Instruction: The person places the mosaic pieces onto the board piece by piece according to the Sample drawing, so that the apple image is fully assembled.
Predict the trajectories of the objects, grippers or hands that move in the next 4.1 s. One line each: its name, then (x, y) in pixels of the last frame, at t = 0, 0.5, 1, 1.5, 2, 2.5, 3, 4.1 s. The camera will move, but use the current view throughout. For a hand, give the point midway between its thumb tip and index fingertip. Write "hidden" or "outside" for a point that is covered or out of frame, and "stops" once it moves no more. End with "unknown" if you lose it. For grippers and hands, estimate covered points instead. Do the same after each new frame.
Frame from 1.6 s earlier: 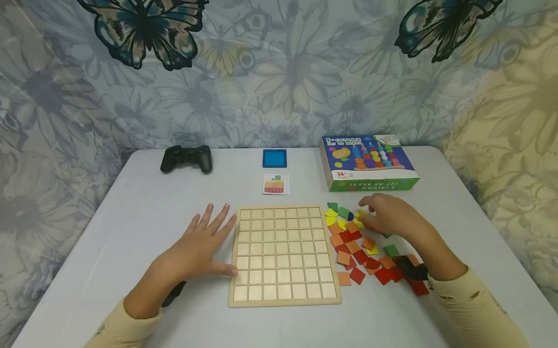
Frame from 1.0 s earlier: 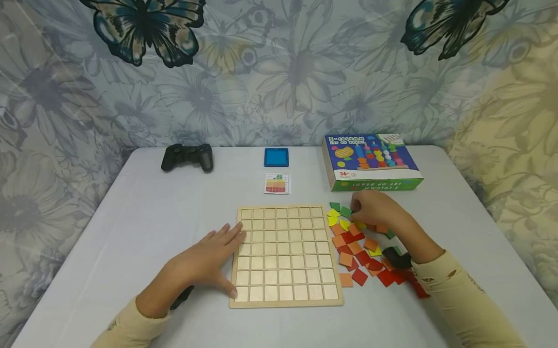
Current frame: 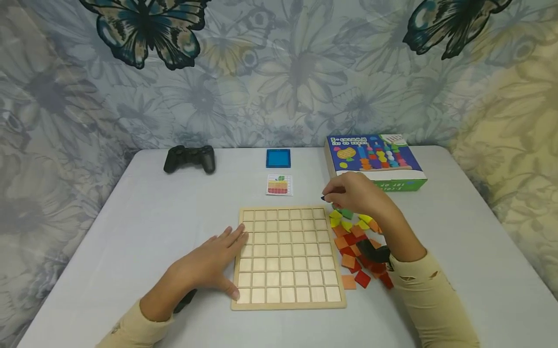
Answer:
dark blue half-round tile: (323, 198) (281, 213) (274, 223) (270, 226) stops
green quarter-circle tile: (337, 207) (337, 207) (337, 207) (337, 207) (337, 207) (337, 207) (335, 206) (300, 205)
right hand: (333, 200) (292, 214) (283, 224) (280, 228) (293, 219) (355, 206) (346, 206) (308, 203)

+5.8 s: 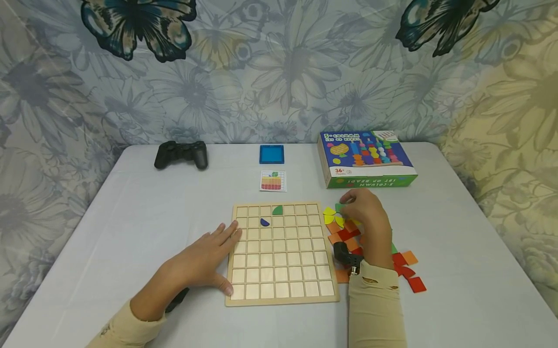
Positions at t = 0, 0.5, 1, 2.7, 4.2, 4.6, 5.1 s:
green square tile: (339, 208) (339, 207) (320, 201) (288, 210) stops
green quarter-circle tile: (387, 229) (387, 229) (387, 229) hidden (325, 218) (292, 227) (289, 229)
right hand: (348, 209) (350, 205) (330, 198) unknown

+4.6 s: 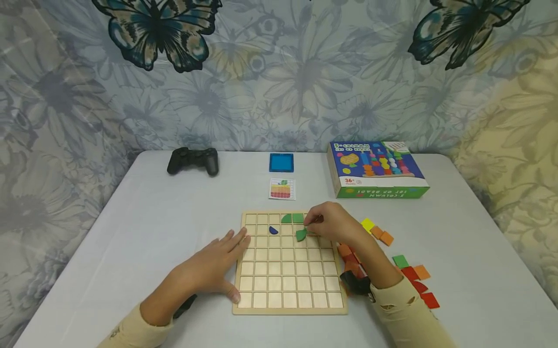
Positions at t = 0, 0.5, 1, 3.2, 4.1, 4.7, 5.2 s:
green square tile: (400, 261) (400, 261) (400, 261) (397, 260) (378, 251) (310, 233) (289, 228)
right hand: (315, 229) (307, 237) (306, 242) (409, 261) (385, 251) (317, 230) (296, 226)

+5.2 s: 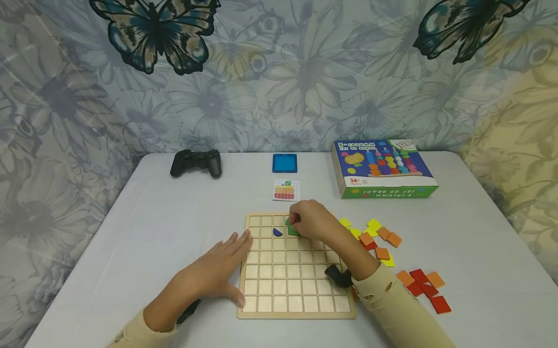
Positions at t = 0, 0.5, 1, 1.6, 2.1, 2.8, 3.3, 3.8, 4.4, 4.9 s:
yellow tile: (344, 223) (344, 223) (344, 223) (344, 223) (344, 217) (325, 219) (279, 233) (253, 242) stops
right hand: (300, 228) (299, 236) (336, 224) (353, 228) (349, 219) (333, 219) (288, 233) (262, 242) (263, 248) (315, 234)

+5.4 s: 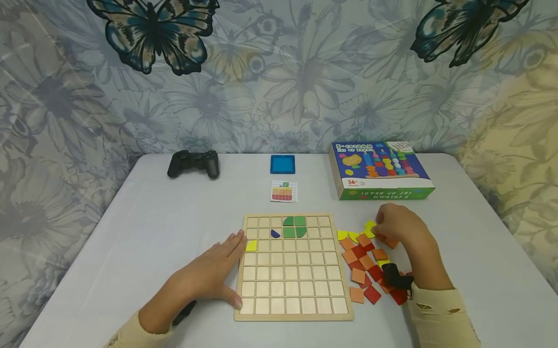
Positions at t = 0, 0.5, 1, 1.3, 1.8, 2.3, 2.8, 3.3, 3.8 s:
yellow tile: (371, 226) (367, 224) (355, 216) (327, 221) (270, 239) (260, 246) stops
right hand: (382, 230) (378, 230) (364, 216) (337, 221) (280, 240) (273, 257) (279, 255) (345, 237) (348, 238)

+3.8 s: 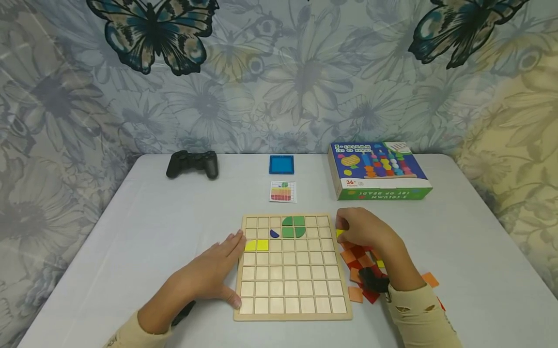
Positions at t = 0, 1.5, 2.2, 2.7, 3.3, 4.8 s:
yellow tile: (340, 233) (337, 217) (310, 227) (273, 244) stops
right hand: (346, 237) (343, 218) (318, 229) (281, 245) (296, 258) (356, 236)

